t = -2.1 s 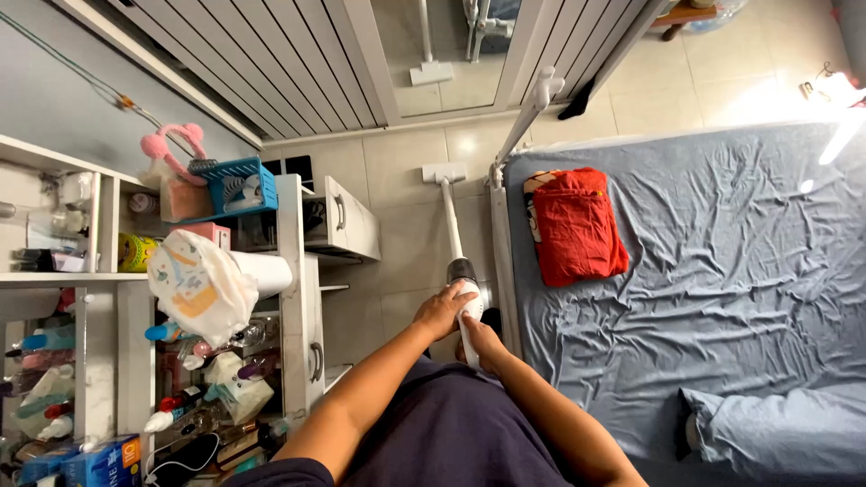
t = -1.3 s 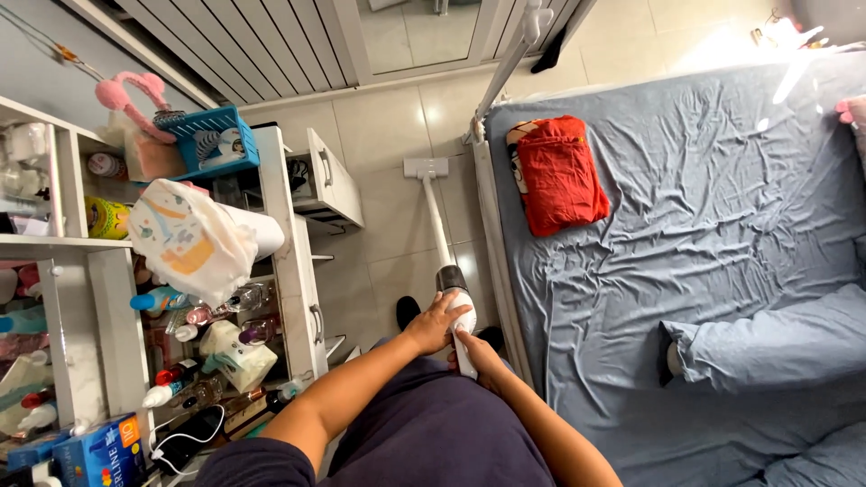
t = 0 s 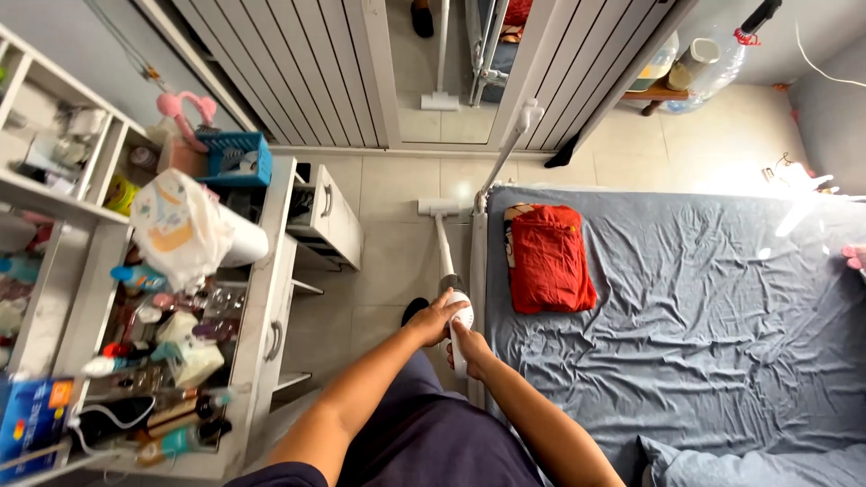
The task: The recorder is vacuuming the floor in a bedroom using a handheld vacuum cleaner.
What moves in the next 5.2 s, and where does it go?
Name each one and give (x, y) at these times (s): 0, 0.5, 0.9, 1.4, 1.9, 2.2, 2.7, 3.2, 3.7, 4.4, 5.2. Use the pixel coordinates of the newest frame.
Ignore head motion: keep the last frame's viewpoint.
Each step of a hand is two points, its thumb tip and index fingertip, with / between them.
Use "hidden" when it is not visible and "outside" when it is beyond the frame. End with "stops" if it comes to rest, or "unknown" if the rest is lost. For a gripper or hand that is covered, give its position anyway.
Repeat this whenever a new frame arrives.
white stick vacuum cleaner: (449, 273) (433, 193) (442, 238) (454, 357) (441, 333) (422, 267) (406, 219) (396, 314) (386, 366) (355, 237) (358, 344)
left hand: (450, 331)/(467, 303) (434, 243)/(450, 222) (444, 297)/(460, 269) (456, 423)/(473, 393) (441, 394)/(455, 370) (422, 321)/(437, 299) (400, 269)/(418, 249) (395, 371)/(410, 348) (384, 429)/(399, 405) (352, 291)/(368, 270) (358, 401)/(372, 379)
right hand: (456, 320)/(445, 335) (437, 232)/(429, 247) (449, 284)/(440, 299) (461, 416)/(454, 433) (444, 389)/(437, 406) (425, 314)/(417, 330) (405, 262)/(399, 278) (397, 368)/(390, 385) (387, 426)/(381, 444) (354, 283)/(346, 299) (355, 400)/(347, 416)

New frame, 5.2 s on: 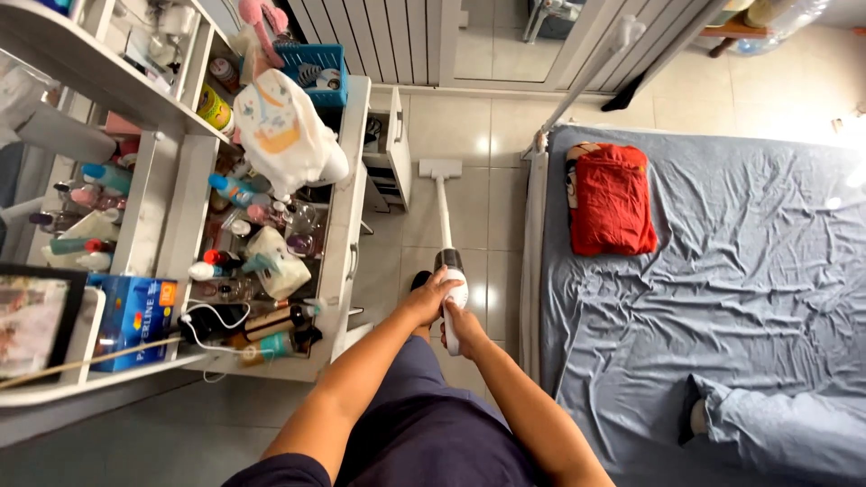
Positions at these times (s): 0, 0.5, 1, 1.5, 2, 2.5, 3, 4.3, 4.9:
white stick vacuum cleaner: (448, 249) (448, 316) (425, 215) (412, 179) (430, 285) (440, 391) (436, 295) (446, 396) (441, 374)
left hand: (447, 304)/(460, 283) (445, 375)/(461, 354) (424, 271)/(441, 252) (407, 235)/(428, 214) (422, 349)/(446, 324) (429, 467)/(458, 439) (426, 359)/(449, 337) (435, 465)/(460, 443) (426, 439)/(451, 421)
right hand: (449, 299)/(440, 314) (448, 372)/(440, 386) (429, 266)/(420, 281) (415, 227)/(407, 242) (434, 341)/(424, 355) (444, 459)/(433, 473) (436, 354)/(425, 368) (445, 465)/(435, 478) (436, 441)/(424, 454)

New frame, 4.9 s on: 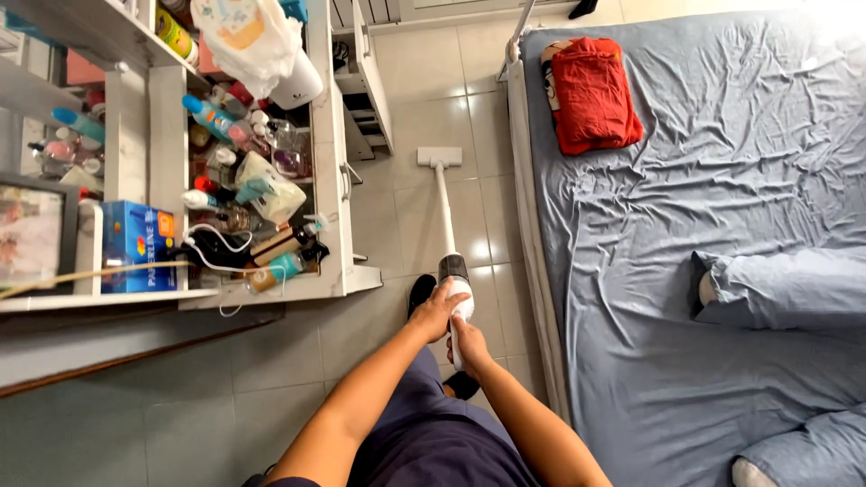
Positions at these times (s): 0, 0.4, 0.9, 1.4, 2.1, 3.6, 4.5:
white stick vacuum cleaner: (451, 254) (444, 176) (467, 214) (526, 340) (512, 243) (560, 312) (521, 164)
left hand: (446, 317)/(467, 296) (442, 232)/(458, 214) (462, 272)/(482, 250) (523, 409)/(545, 383) (505, 308)/(527, 283) (568, 381)/(584, 352) (522, 225)/(541, 199)
right hand: (456, 315)/(446, 330) (445, 229)/(437, 245) (471, 267)/(461, 282) (533, 403)/(520, 415) (516, 302)/(507, 317) (574, 375)/(565, 390) (533, 218)/(526, 233)

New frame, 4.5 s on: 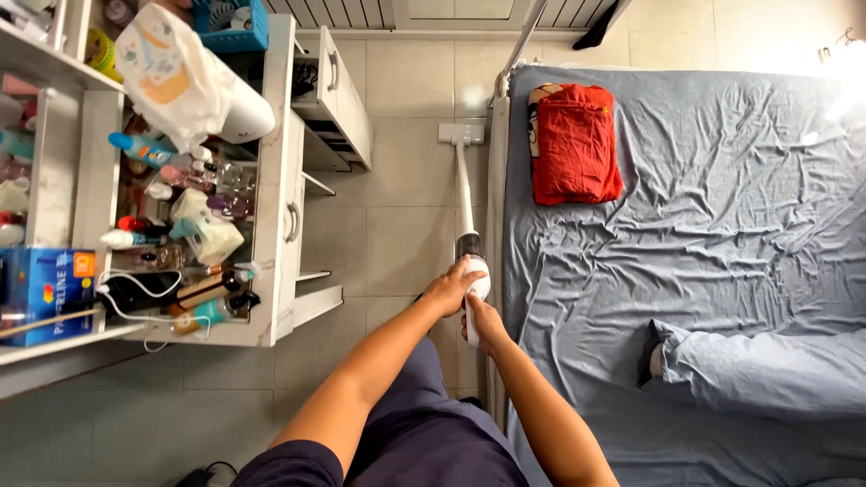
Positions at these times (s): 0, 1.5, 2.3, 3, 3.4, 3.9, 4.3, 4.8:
white stick vacuum cleaner: (468, 234) (481, 399) (437, 246) (427, 410) (416, 447) (393, 326) (379, 245) (371, 316)
left hand: (460, 298)/(484, 274) (485, 469)/(500, 446) (431, 304)/(449, 285) (426, 472)/(441, 451) outside (389, 388)/(405, 366) (373, 305)/(391, 283) (369, 377)/(384, 357)
right hand: (471, 293)/(462, 307) (489, 473)/outside (435, 303)/(427, 317) (426, 481)/outside outside (391, 388)/(384, 400) (376, 301)/(370, 316) (364, 380)/(360, 393)

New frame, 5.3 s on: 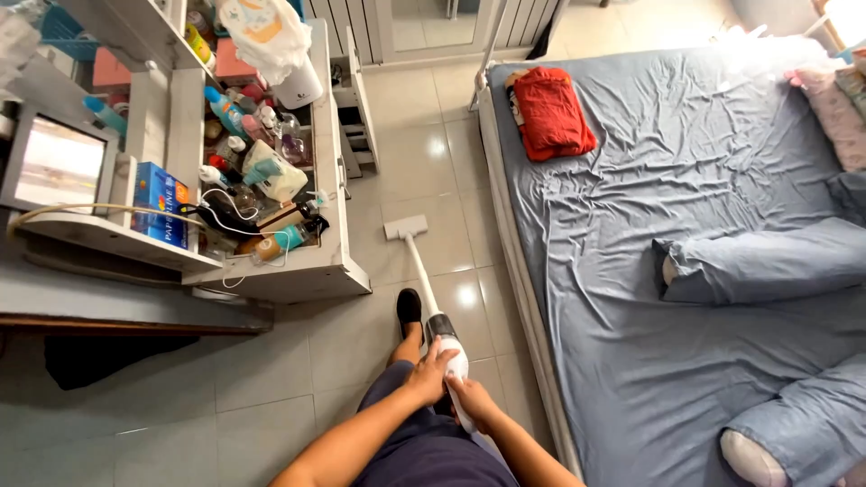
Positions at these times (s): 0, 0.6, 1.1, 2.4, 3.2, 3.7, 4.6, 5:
white stick vacuum cleaner: (436, 314) (402, 254) (402, 238) (397, 284) (421, 313) (419, 324) (321, 457) (374, 403)
left hand: (449, 376)/(458, 351) (406, 311)/(418, 289) (399, 299)/(419, 260) (391, 348)/(411, 317) (378, 381)/(417, 362) (370, 382)/(409, 366) outside (307, 422)/(341, 442)
right hand: (449, 374)/(444, 391) (408, 305)/(404, 321) (405, 287)/(400, 304) (389, 342)/(393, 358) (387, 375)/(377, 390) (376, 374)/(364, 389) outside (314, 432)/(299, 424)

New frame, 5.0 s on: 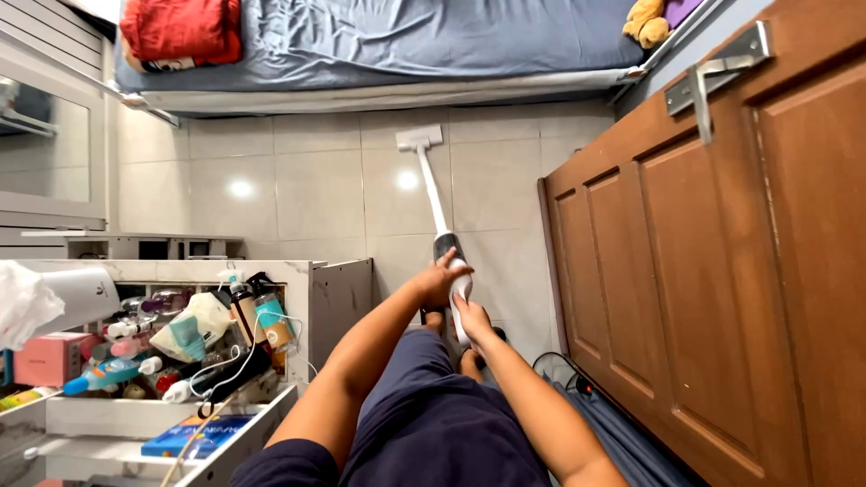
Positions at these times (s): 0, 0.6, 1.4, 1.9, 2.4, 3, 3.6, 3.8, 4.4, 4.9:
white stick vacuum cleaner: (442, 234) (457, 258) (469, 260) (479, 233) (496, 303) (553, 405) (544, 319) (540, 276) (535, 252) (546, 374)
left hand: (450, 301)/(473, 271) (460, 334)/(486, 307) (462, 339)/(493, 308) (465, 308)/(502, 280) (481, 374)/(516, 347) outside/(580, 457) (539, 389)/(561, 361) (538, 341)/(560, 314) (529, 315)/(551, 286) (549, 448)/(569, 414)
right hand: (456, 291)/(450, 307) (468, 328)/(459, 344) (474, 329)/(463, 341) (480, 292)/(467, 305) (497, 364)/(484, 373) (559, 468)/(546, 475) (546, 378)/(536, 390) (543, 336)/(535, 349) (539, 309)/(530, 321) (550, 439)/(544, 453)

